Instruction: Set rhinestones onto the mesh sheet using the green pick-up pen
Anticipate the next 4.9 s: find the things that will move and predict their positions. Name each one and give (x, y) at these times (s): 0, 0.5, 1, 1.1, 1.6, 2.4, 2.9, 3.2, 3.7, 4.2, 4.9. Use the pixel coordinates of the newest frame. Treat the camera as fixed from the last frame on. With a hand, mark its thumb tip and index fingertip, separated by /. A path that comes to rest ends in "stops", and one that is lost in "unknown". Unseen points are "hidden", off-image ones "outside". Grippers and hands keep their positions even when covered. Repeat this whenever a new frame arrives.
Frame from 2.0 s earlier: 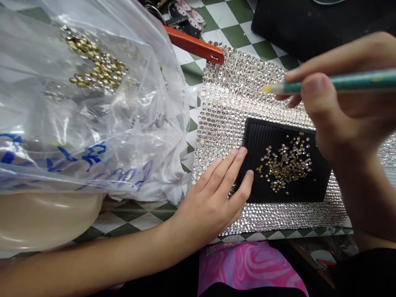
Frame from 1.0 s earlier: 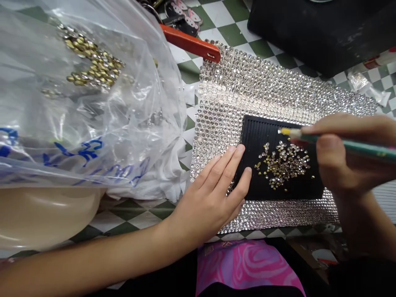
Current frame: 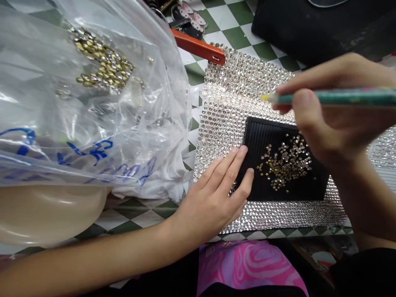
green pick-up pen with yellow tip: (346, 97) (347, 175) (337, 107) (318, 90) (296, 92) (343, 184) (361, 143) (314, 54) (295, 70) (362, 182) (372, 151)
right hand: (287, 106)/(275, 97) (300, 161)/(293, 153) (277, 105)/(264, 96) (263, 90)/(247, 86) (246, 92)/(233, 90) (301, 172)/(300, 160) (315, 135)/(311, 119) (257, 66)/(244, 78) (239, 77)/(228, 87) (307, 161)/(301, 153) (305, 139)/(297, 131)

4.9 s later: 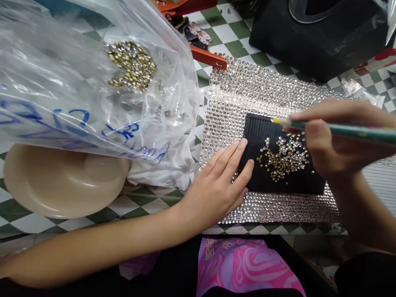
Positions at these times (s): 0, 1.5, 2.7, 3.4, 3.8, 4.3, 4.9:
green pick-up pen with yellow tip: (350, 131) (333, 180) (291, 52) (274, 63) (275, 64) (270, 70) (268, 73)
left hand: (245, 186)/(252, 163) (245, 186)/(252, 163) (246, 187)/(253, 164) (246, 188)/(252, 164) (246, 186)/(252, 163) (243, 182)/(256, 172) (244, 184)/(257, 181)
right hand: (296, 128)/(288, 119) (295, 167)/(290, 157) (243, 65)/(232, 71) (230, 77)/(222, 83) (229, 77)/(221, 81) (229, 82)/(222, 89) (228, 83)/(224, 88)

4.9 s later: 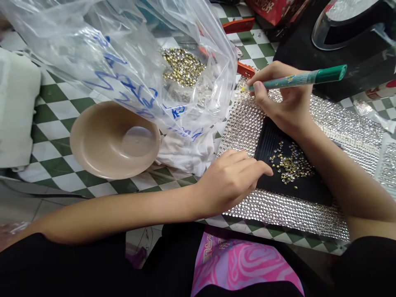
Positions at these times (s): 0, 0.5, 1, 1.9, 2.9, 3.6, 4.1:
left hand: (258, 175)/(269, 175) (259, 178)/(269, 176) (261, 183)/(271, 179) (238, 224)/(243, 219) (231, 205)/(241, 203) stops
right hand: (255, 86)/(250, 90) (257, 86)/(251, 90) (252, 90)/(250, 92) (259, 88)/(255, 91) (253, 90)/(249, 89) (251, 93)/(247, 92) (250, 95)/(246, 95)

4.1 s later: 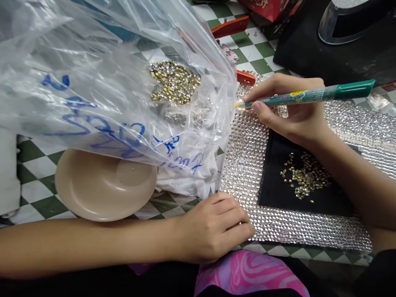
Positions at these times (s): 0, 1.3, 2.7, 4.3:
green pick-up pen with yellow tip: (301, 97) (307, 92) stops

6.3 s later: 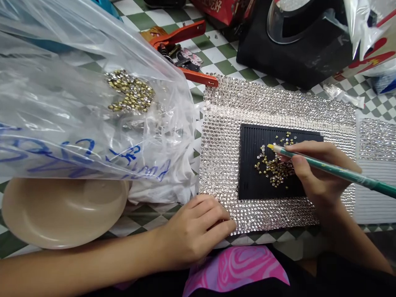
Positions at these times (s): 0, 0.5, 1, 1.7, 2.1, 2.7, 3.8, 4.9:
green pick-up pen with yellow tip: (331, 168) (335, 159) (267, 106) (321, 147) (321, 182) (298, 104) (263, 95) (320, 156)
right hand: (289, 159)/(292, 147) (296, 150)/(300, 135) (231, 109)/(226, 106) (290, 142)/(289, 121) (282, 169)/(277, 158) (257, 109)/(249, 97) (228, 99)/(219, 95) (285, 148)/(276, 136)

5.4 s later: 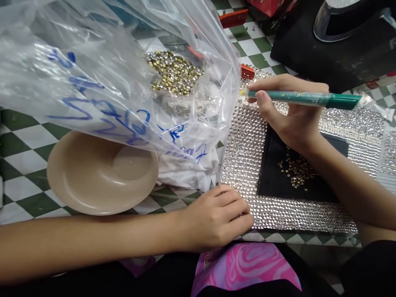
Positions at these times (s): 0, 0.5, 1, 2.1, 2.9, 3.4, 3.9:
green pick-up pen with yellow tip: (297, 97) (289, 101) (360, 166) (358, 171) (302, 91) (312, 89) (357, 164)
right hand: (258, 98)/(249, 91) (254, 101)/(246, 96) (322, 155)/(323, 137) (329, 160)/(326, 148) (263, 98)/(257, 93) (271, 97)/(266, 89) (321, 156)/(319, 149)

